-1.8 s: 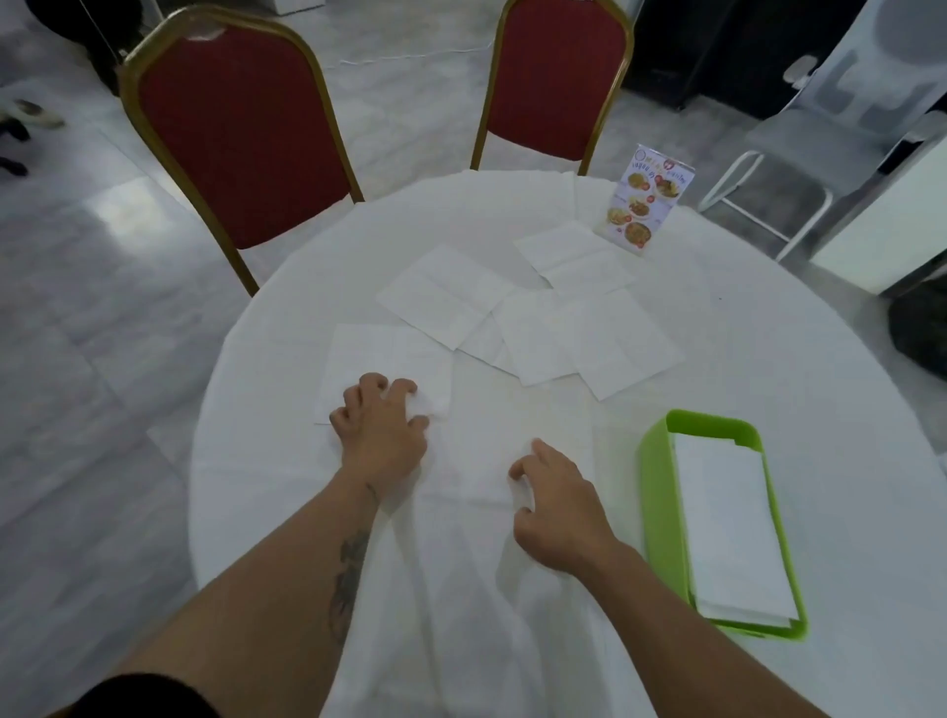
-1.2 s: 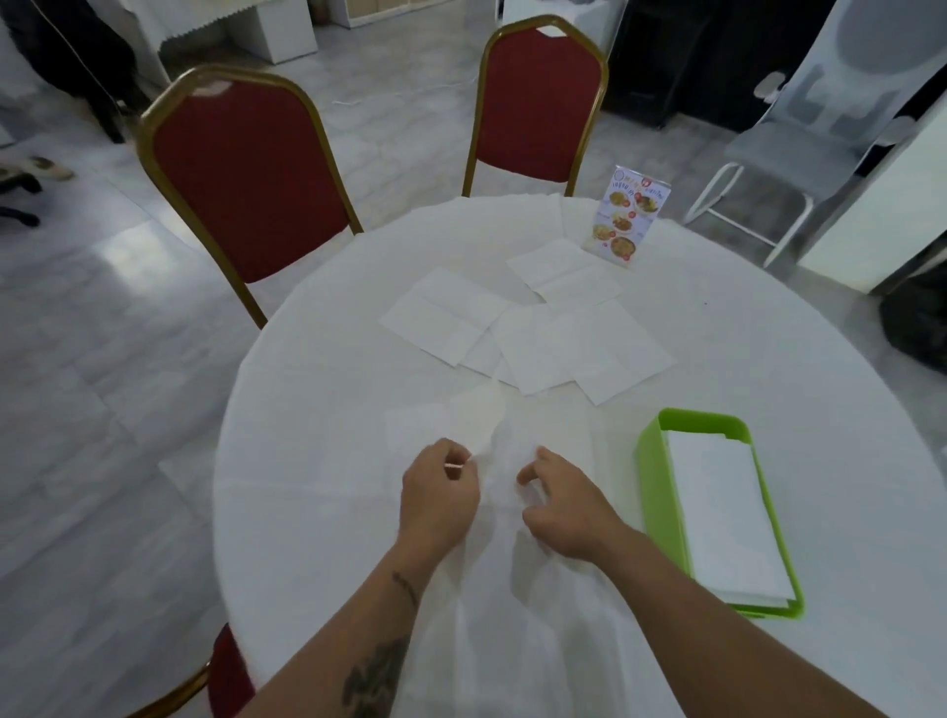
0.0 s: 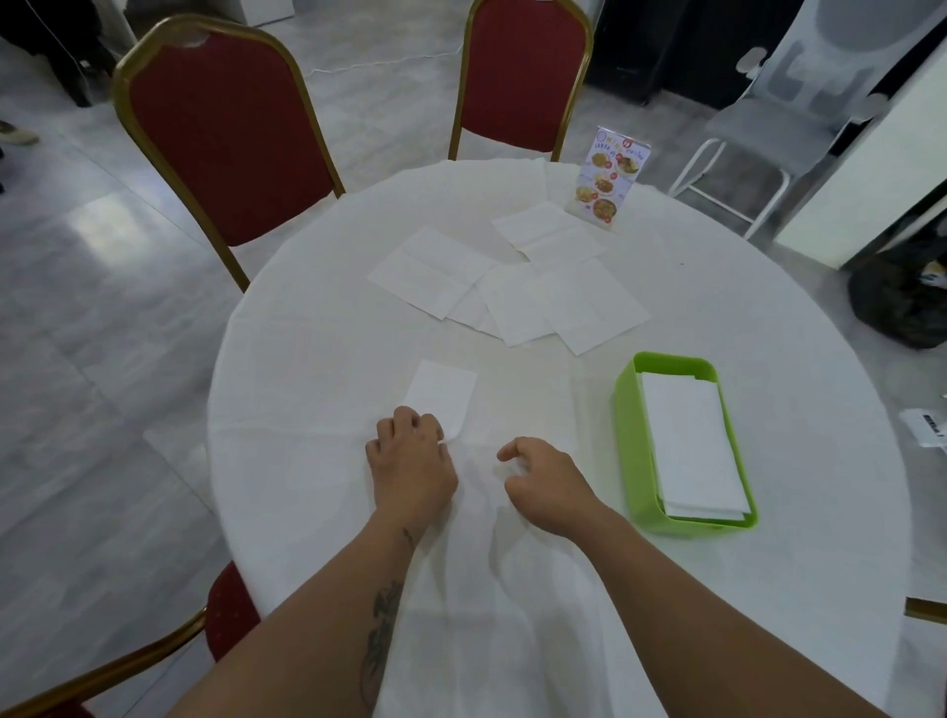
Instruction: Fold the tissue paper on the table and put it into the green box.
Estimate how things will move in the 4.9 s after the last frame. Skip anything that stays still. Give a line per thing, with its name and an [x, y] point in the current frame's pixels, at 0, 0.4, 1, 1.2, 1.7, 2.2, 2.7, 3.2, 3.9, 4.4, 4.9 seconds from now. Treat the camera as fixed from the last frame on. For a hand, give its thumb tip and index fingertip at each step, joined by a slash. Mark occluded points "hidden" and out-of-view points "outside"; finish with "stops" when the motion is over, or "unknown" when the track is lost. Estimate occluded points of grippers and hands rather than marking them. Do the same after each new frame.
white tissue paper: [435, 407] [505, 433] [648, 427] [677, 442] [671, 443] [657, 435] [688, 439] stops
white tissue paper: [587, 305] [587, 305] [587, 305] [587, 305] [587, 305] [587, 305] [587, 305] [587, 305] [586, 312] [549, 369] [501, 429]
left hand: [439, 441]/[436, 436] [485, 465]/[488, 462] [590, 414]/[603, 399] [623, 438]/[636, 422] [638, 443]/[657, 419] [647, 445]/[656, 417] [550, 383]/[572, 368] [489, 376]/[508, 359] [484, 387]/[498, 371] [495, 373]/[498, 378] [457, 429]/[462, 406]
right hand: [520, 483]/[498, 454] [523, 441]/[515, 450] [695, 421]/[670, 409] [718, 421]/[696, 400] [710, 418]/[721, 364] [680, 445]/[676, 397] [612, 377]/[596, 344] [560, 377]/[562, 345] [577, 359]/[574, 334] [536, 403]/[526, 393] [540, 441]/[546, 412]

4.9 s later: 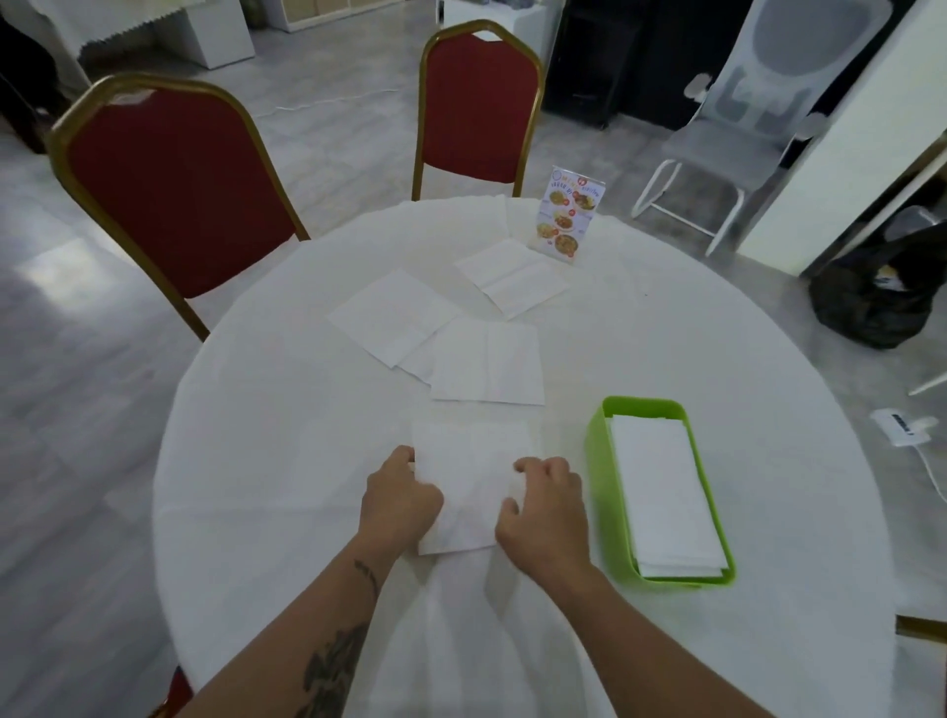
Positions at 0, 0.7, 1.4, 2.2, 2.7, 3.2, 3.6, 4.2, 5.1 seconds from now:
white tissue paper: [473, 483] [463, 505] [450, 518] [547, 484] [653, 486] [647, 487] [637, 476] [664, 480] [664, 480]
left hand: [425, 490]/[429, 464] [418, 528]/[415, 496] [416, 528]/[412, 484] [477, 501]/[485, 472] [623, 504]/[639, 477] [617, 509]/[648, 486] [616, 526]/[640, 493] [473, 441]/[499, 420] [461, 419]/[464, 383]
right hand: [512, 498]/[518, 463] [520, 498]/[511, 468] [475, 524]/[478, 493] [564, 472]/[562, 472] [710, 497]/[707, 457] [700, 484]/[699, 444] [666, 521]/[658, 478] [560, 448]/[546, 402] [514, 459]/[509, 404]

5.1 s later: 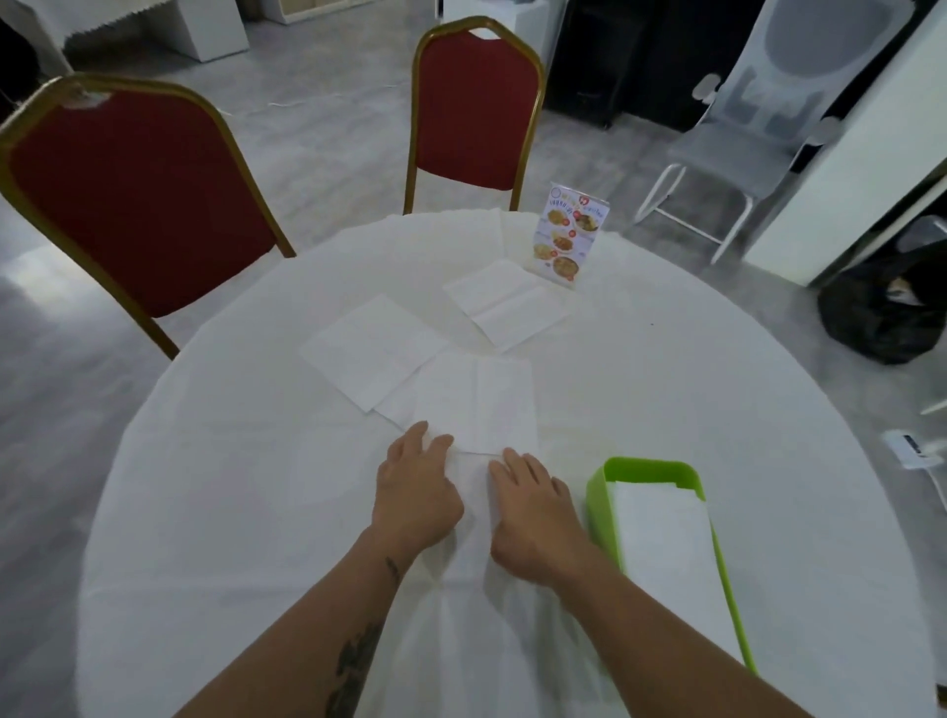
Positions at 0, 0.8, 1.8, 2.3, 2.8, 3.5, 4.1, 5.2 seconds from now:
white tissue paper: [475, 403] [475, 400] [463, 524] [467, 548] [461, 547] [655, 558] [644, 553] [678, 550]
left hand: [442, 479]/[447, 433] [428, 473]/[442, 427] [406, 509]/[431, 481] [418, 574]/[427, 533] [404, 589]/[427, 530] [587, 598]/[596, 524] [619, 619]/[642, 562] [498, 545]/[530, 498]
right hand: [502, 525]/[497, 457] [502, 435]/[501, 432] [499, 553]/[487, 545] [499, 560]/[497, 526] [484, 547]/[483, 527] [724, 597]/[699, 564] [711, 592]/[690, 552] [576, 532]/[569, 482]

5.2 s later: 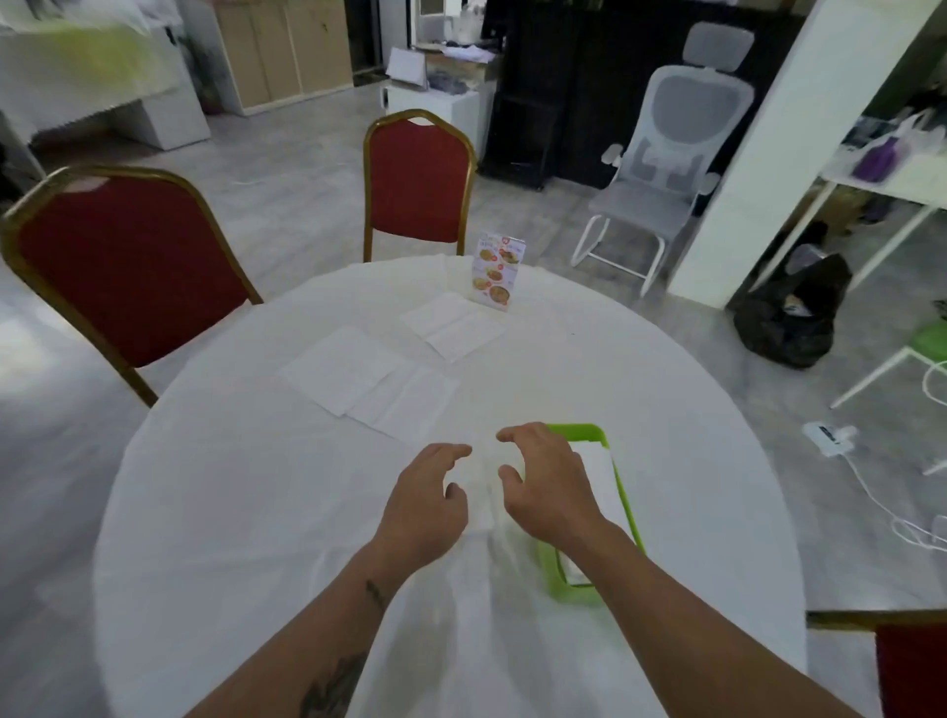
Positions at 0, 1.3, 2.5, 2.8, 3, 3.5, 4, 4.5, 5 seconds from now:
white tissue paper: [342, 369] [339, 360] [358, 488] [365, 520] [370, 529] [369, 525] [403, 521] [581, 505] [582, 509]
left hand: [449, 485]/[471, 448] [329, 402]/[334, 399] [328, 545]/[345, 537] [331, 552]/[336, 541] [339, 563]/[343, 529] [344, 569]/[351, 524] [361, 552]/[378, 517] [517, 509]/[536, 491] [537, 526]/[551, 490]
right hand: [505, 466]/[499, 433] [396, 434]/[394, 403] [411, 475]/[405, 478] [401, 567]/[392, 557] [411, 552]/[403, 533] [390, 522]/[393, 517] [423, 501]/[413, 499] [611, 501]/[608, 478] [613, 514]/[612, 483]

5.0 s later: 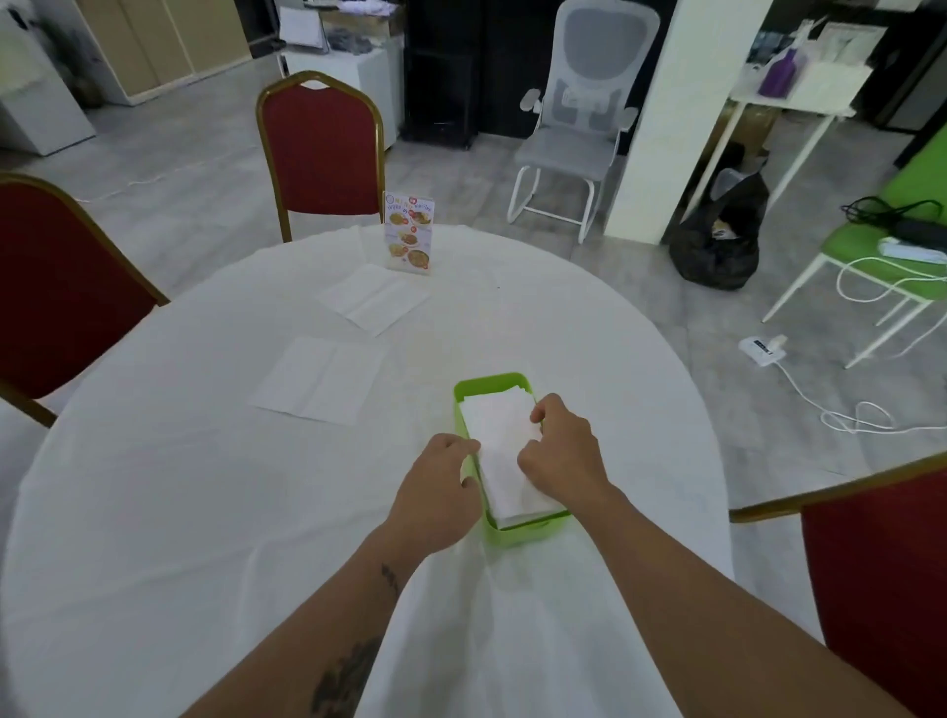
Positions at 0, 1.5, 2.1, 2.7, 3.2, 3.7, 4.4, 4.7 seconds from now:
white tissue paper: [320, 379] [320, 379] [316, 368] [317, 424] [353, 433] [509, 451] [512, 453] [502, 451]
left hand: [465, 479]/[477, 442] [336, 433]/[328, 416] [331, 401]/[329, 399] [304, 458]/[313, 453] [313, 470]/[295, 448] [437, 448]/[443, 412] [474, 481]/[488, 445] [470, 479]/[487, 441]
right hand: [537, 454]/[534, 424] [390, 445]/[383, 412] [388, 449]/[381, 412] [368, 429]/[364, 437] [372, 428]/[371, 432] [544, 435]/[531, 432] [542, 438]/[547, 416] [523, 460]/[514, 436]

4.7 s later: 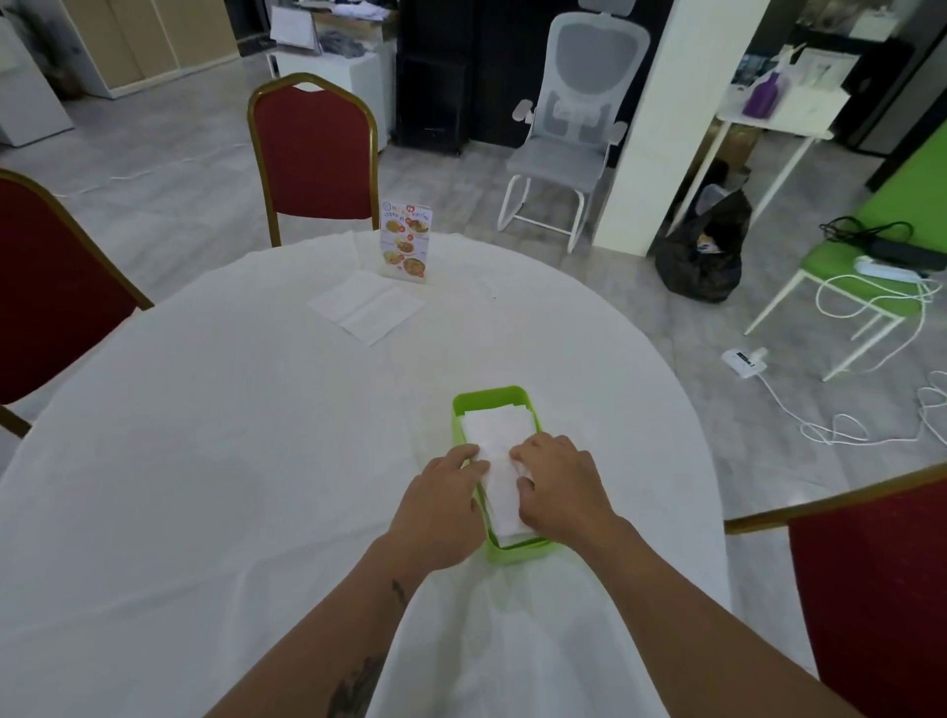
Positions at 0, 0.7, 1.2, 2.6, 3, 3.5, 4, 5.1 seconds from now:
white tissue paper: [365, 306] [365, 306] [365, 306] [351, 386] [345, 413] [348, 408] [377, 416] [516, 441]
left hand: [470, 497]/[487, 457] [362, 412]/[384, 391] [356, 376]/[361, 364] [328, 397]/[340, 401] [337, 440]/[327, 424] [349, 433]/[350, 435] [371, 449]/[373, 441] [465, 470]/[481, 451]
right hand: [524, 477]/[514, 451] [431, 393]/[427, 371] [404, 361]/[402, 339] [386, 368]/[381, 368] [382, 415]/[384, 398] [400, 429]/[395, 409] [394, 407]/[382, 403] [538, 425]/[525, 406]

